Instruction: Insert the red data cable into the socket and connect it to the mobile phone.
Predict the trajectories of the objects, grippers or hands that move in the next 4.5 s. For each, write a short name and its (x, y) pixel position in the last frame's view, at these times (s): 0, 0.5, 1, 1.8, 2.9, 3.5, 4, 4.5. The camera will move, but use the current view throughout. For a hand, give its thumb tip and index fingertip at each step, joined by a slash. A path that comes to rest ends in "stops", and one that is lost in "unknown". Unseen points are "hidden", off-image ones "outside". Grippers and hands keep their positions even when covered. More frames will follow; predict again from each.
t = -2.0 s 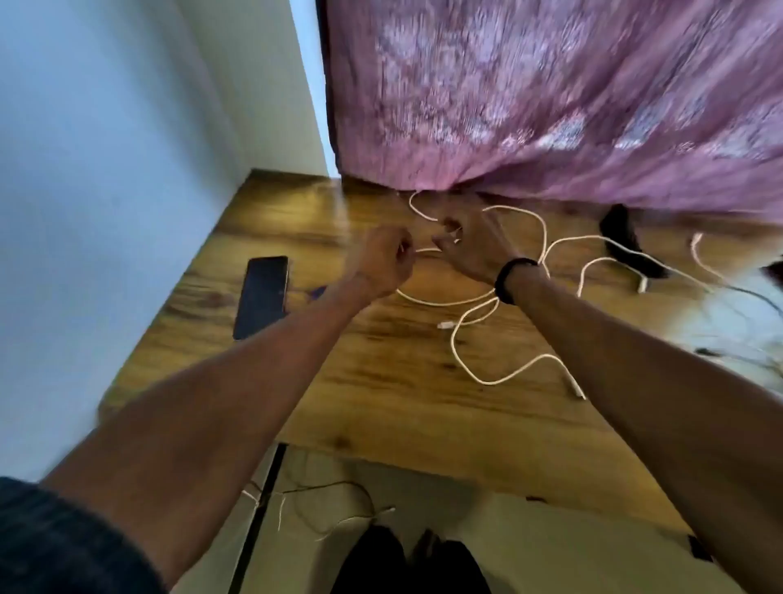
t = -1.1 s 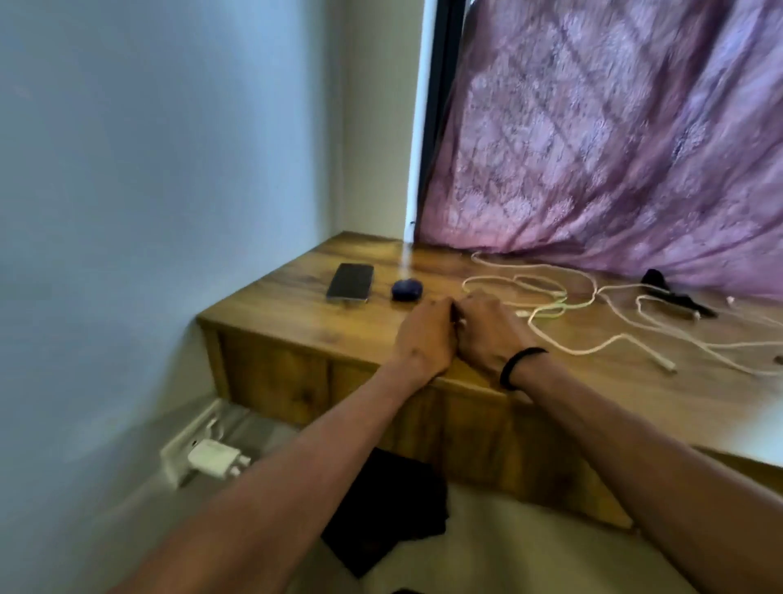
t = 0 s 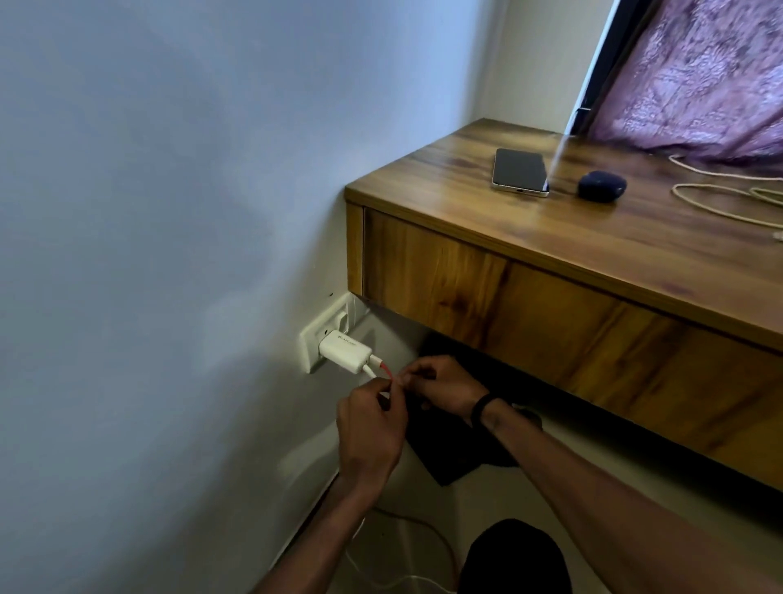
red data cable: (389, 374) (401, 377) (439, 424) (428, 373) (525, 297) (452, 391) (471, 326) (454, 338)
left hand: (399, 374)/(405, 403) (428, 415)/(427, 425) (457, 385)/(463, 387) (379, 353)/(349, 317) (362, 351)/(325, 420) (508, 337)/(555, 355) (503, 205)/(534, 234) (560, 156)/(562, 220)
right hand: (401, 378)/(398, 382) (408, 383)/(408, 378) (464, 369)/(445, 417) (456, 393)/(454, 410) (609, 337)/(612, 369) (591, 532)/(559, 470) (685, 478)/(540, 413) (564, 159)/(550, 159)

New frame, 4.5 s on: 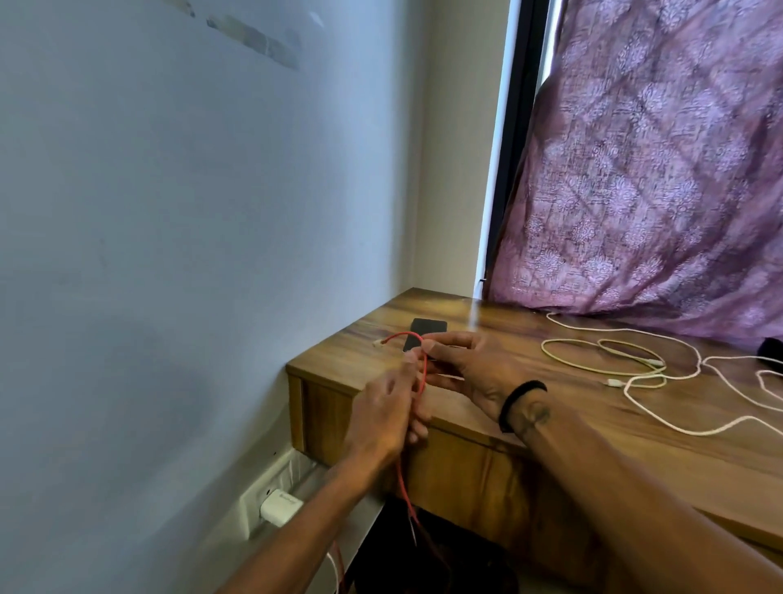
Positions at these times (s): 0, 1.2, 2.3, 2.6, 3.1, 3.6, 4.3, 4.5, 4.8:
red data cable: (403, 484) (423, 385) (446, 421) (444, 420) (453, 414) (449, 431) (454, 456) (457, 477) (421, 567)
black mobile phone: (426, 329) (416, 325) (455, 323) (452, 320) (448, 315) (434, 323) (417, 338) stops
left hand: (410, 355)/(425, 392) (406, 334)/(404, 328) (435, 338)/(441, 339) (436, 340)/(441, 345) (438, 343)/(431, 321) (443, 348)/(420, 318) (429, 345)/(398, 325) (419, 348)/(402, 324) (424, 356)/(411, 330)
right hand: (425, 349)/(422, 345) (414, 330)/(426, 330) (457, 329)/(447, 326) (454, 329)/(448, 322) (452, 324)/(446, 314) (440, 326)/(437, 330) (433, 341)/(436, 351) (431, 350)/(435, 355) (441, 363)/(444, 366)

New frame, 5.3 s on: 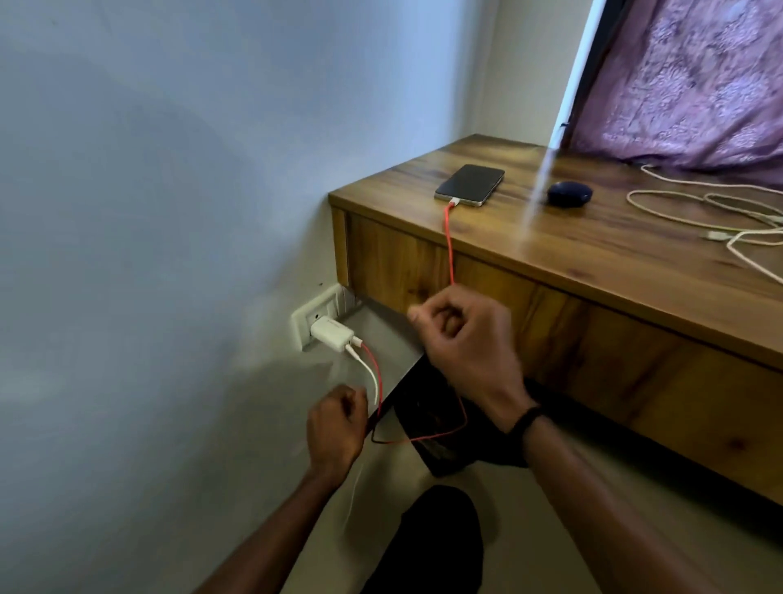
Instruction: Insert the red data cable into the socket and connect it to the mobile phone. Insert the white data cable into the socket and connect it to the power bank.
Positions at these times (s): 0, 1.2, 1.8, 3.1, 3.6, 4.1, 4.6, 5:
white charging cable: (373, 398) (383, 425) (392, 400) (448, 402) (635, 221) (611, 172) (528, 222) (533, 221)
small dark blue power bank: (569, 195) (569, 195) (569, 195) (569, 195) (569, 195) (569, 195) (568, 197) (594, 180)
left hand: (360, 391)/(356, 410) (398, 399)/(398, 424) (393, 403)/(370, 431) (441, 317)/(448, 342) (507, 271)/(494, 326) (498, 134)/(516, 141) (541, 167)/(550, 166) (553, 167)/(555, 154)
right hand: (415, 312)/(421, 320) (379, 453)/(377, 451) (398, 367)/(397, 379) (424, 397)/(408, 370) (489, 226)/(482, 236) (561, 226)/(564, 218) (567, 189)/(596, 176) (582, 195)/(598, 160)

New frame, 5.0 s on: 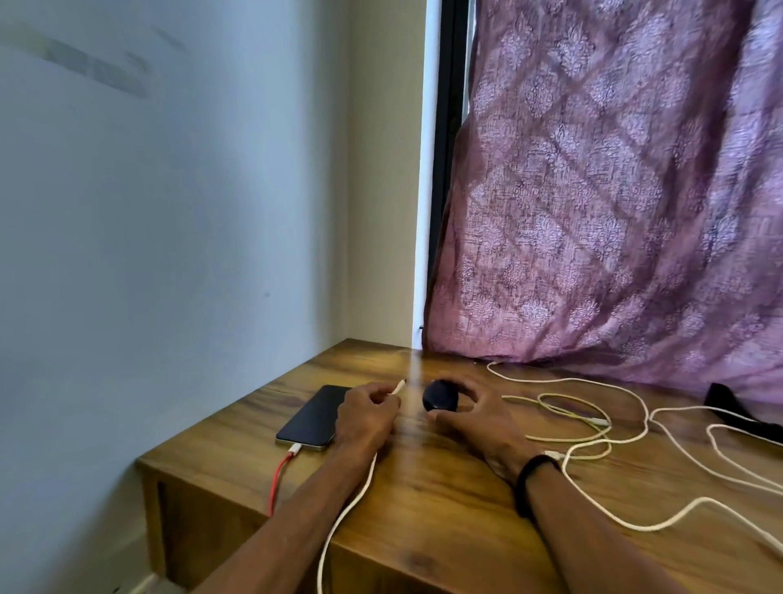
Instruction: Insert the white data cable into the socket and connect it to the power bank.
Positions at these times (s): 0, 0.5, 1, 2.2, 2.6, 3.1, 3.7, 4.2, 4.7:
white charging cable: (343, 514) (375, 514) (379, 521) (390, 516) (390, 512) (390, 514) (394, 524) (392, 552) outside
small dark blue power bank: (440, 396) (466, 391) (464, 390) (458, 390) (458, 393) (454, 393) (440, 397) (432, 412) (408, 432)
left hand: (396, 393)/(397, 379) (433, 383)/(438, 381) (446, 394)/(451, 396) (442, 398)/(447, 406) (442, 394)/(450, 401) (443, 397)/(449, 411) (431, 400)/(436, 418) (412, 417)/(414, 434) (344, 456)/(346, 450)
right hand: (427, 421)/(437, 381) (467, 384)/(464, 376) (465, 386)/(462, 374) (462, 384)/(459, 378) (462, 382)/(459, 382) (452, 388)/(455, 378) (435, 393)/(438, 384) (410, 413)/(418, 400) (366, 432)/(372, 424)

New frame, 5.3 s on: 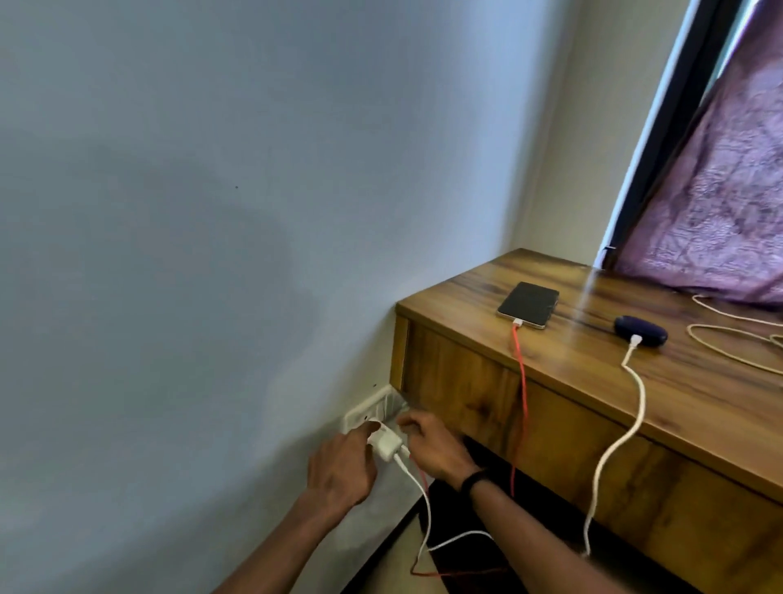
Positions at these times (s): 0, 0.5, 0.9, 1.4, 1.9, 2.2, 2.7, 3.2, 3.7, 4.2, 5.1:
black mobile phone: (529, 304) (529, 304) (529, 304) (529, 304) (539, 298) (550, 286) (582, 265) (577, 262) stops
left hand: (370, 445)/(382, 414) (356, 442)/(368, 414) (382, 402)/(390, 397) (548, 304)/(498, 286) (561, 318)/(506, 278) (567, 322)/(535, 279) (593, 305)/(569, 246) (587, 305)/(558, 245) (587, 307)/(556, 246) (587, 306)/(555, 246) (592, 307)/(546, 251)
right hand: (412, 431)/(396, 425) (390, 418)/(386, 412) (392, 401)/(381, 391) (593, 278)/(579, 256) (597, 277)/(589, 261) (624, 278)/(614, 260) (625, 275)/(627, 249) (617, 276)/(623, 248) (616, 276)/(623, 247) (614, 273)/(624, 240) (606, 283)/(616, 245)

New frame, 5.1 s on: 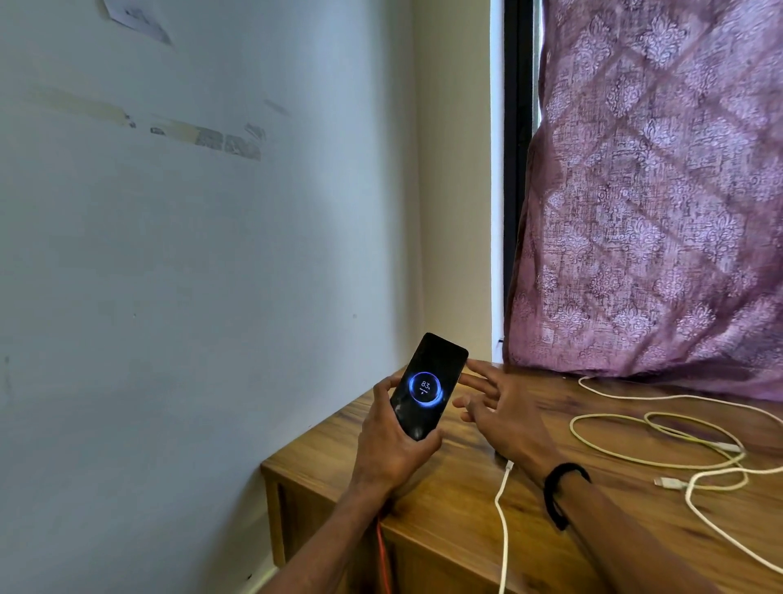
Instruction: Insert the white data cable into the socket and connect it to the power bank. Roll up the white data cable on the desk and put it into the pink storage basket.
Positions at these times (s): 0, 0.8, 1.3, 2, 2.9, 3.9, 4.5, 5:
black mobile phone: (428, 386) (401, 410) (406, 421) (404, 431) stops
white data cable: (736, 469) (736, 469) (736, 469) (736, 469) (736, 469) (741, 418) outside outside
left hand: (451, 434)/(403, 378) (430, 441)/(376, 415) (427, 439)/(383, 438) (517, 405)/(497, 378) (743, 439)/(732, 437) (722, 407)/(715, 448) (753, 429)/(741, 468) (777, 453)/(781, 438)
right hand: (469, 399)/(471, 358) (535, 434)/(528, 420) (495, 453)/(498, 421) (662, 473)/(677, 466) outside (741, 433)/(752, 462) outside outside

